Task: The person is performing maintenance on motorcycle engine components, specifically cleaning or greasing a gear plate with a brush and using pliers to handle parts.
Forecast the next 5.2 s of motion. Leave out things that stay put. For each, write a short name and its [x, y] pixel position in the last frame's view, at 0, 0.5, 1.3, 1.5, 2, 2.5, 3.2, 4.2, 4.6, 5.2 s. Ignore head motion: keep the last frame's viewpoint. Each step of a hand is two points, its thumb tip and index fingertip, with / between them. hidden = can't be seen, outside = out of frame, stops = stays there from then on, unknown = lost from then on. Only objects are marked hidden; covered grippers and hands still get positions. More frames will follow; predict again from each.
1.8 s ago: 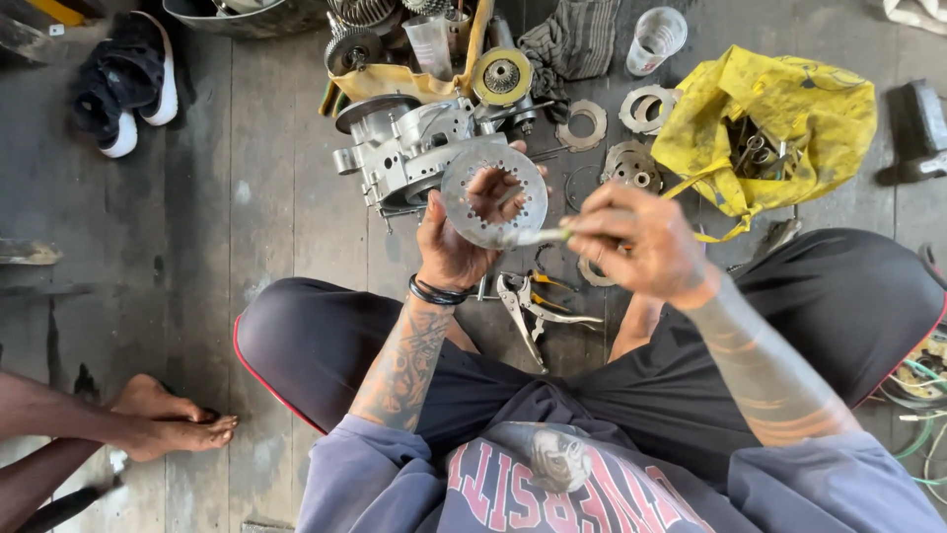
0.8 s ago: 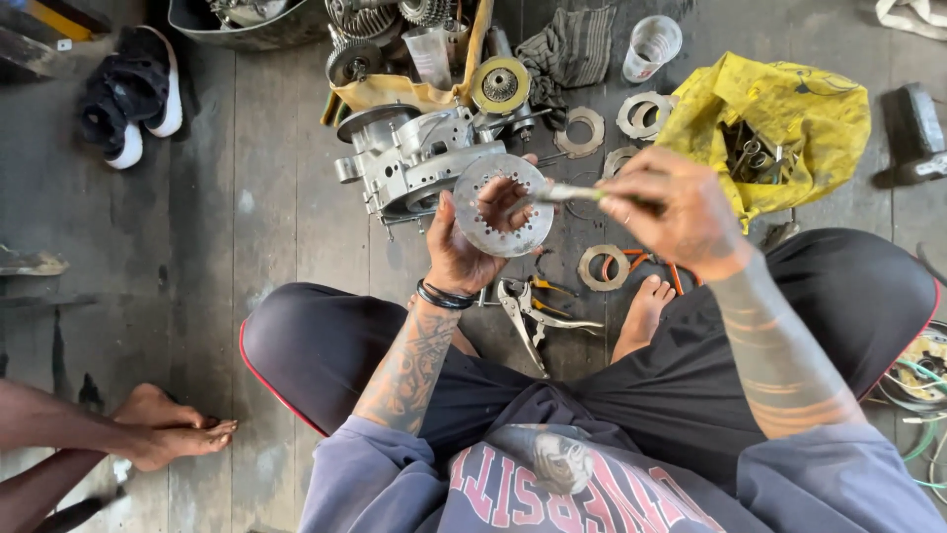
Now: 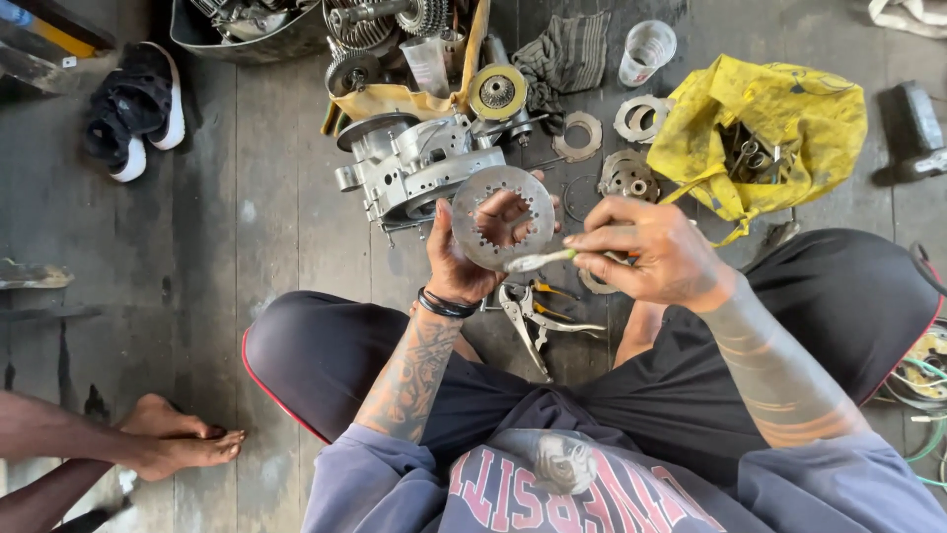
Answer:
round steel clutch plate with inner teeth: [503, 216] [501, 216] [503, 218] [505, 215] [517, 220] [526, 229] [537, 235] [539, 239] [534, 232] [533, 229]
small green-handled brush: [562, 256] [594, 204] [592, 197] [574, 211] [572, 195] [562, 215] [576, 197] [564, 227] [571, 209] [572, 199]
left hand: [430, 203]/[527, 186] [428, 198]/[527, 180] [429, 207]/[523, 188] [440, 212]/[509, 189] [466, 226]/[521, 177] [478, 234]/[530, 186] [501, 242]/[549, 183] [500, 244]/[546, 192] [492, 235]/[543, 188] [485, 229]/[539, 189]
right hand: [587, 250]/[583, 247] [601, 225]/[595, 220] [604, 210]/[599, 202] [594, 212]/[587, 203] [590, 195]/[582, 190] [574, 210]/[569, 205] [581, 211]/[576, 208] [565, 230]/[563, 224] [577, 214]/[572, 207] [578, 213]/[575, 210]

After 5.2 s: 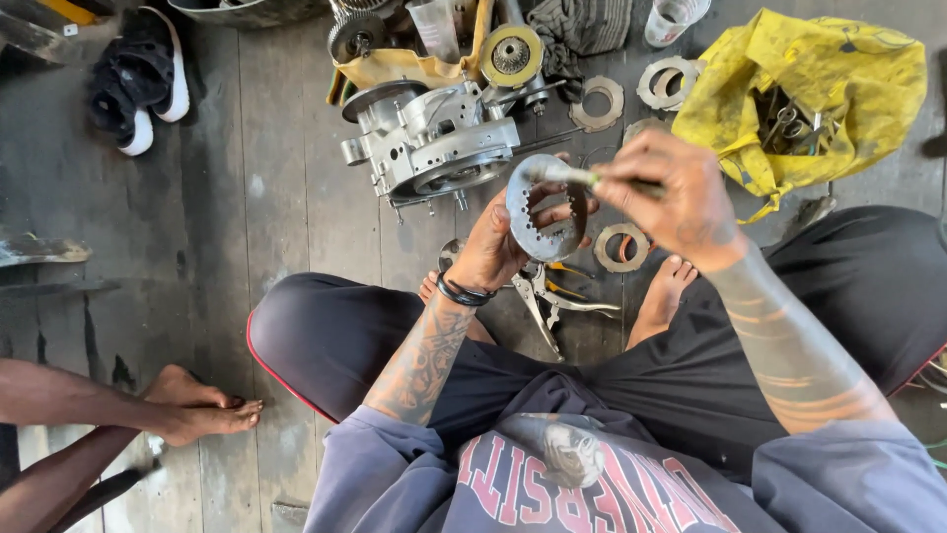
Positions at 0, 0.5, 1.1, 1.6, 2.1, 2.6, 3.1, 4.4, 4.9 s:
round steel clutch plate with inner teeth: [547, 209] [505, 187] [507, 190] [508, 207] [507, 200] [507, 216] [491, 234] [498, 244] [503, 249]
small green-handled brush: [589, 178] [567, 232] [584, 206] [623, 173] [581, 247] [577, 237] [558, 244] [564, 252] [547, 274]
left hand: [497, 208]/[555, 166] [460, 208]/[496, 130] [456, 208]/[503, 146] [472, 219]/[508, 176] [471, 206]/[509, 182] [471, 198]/[511, 196] [458, 216]/[490, 222] [468, 217]/[502, 230] [473, 230]/[495, 243]
right hand: [595, 192]/[592, 189] [582, 238]/[575, 234] [598, 211]/[593, 204] [623, 189]/[625, 173] [599, 247]/[596, 230] [585, 240]/[580, 240] [569, 263]/[569, 256] [567, 266]/[565, 263] [553, 280]/[554, 277]

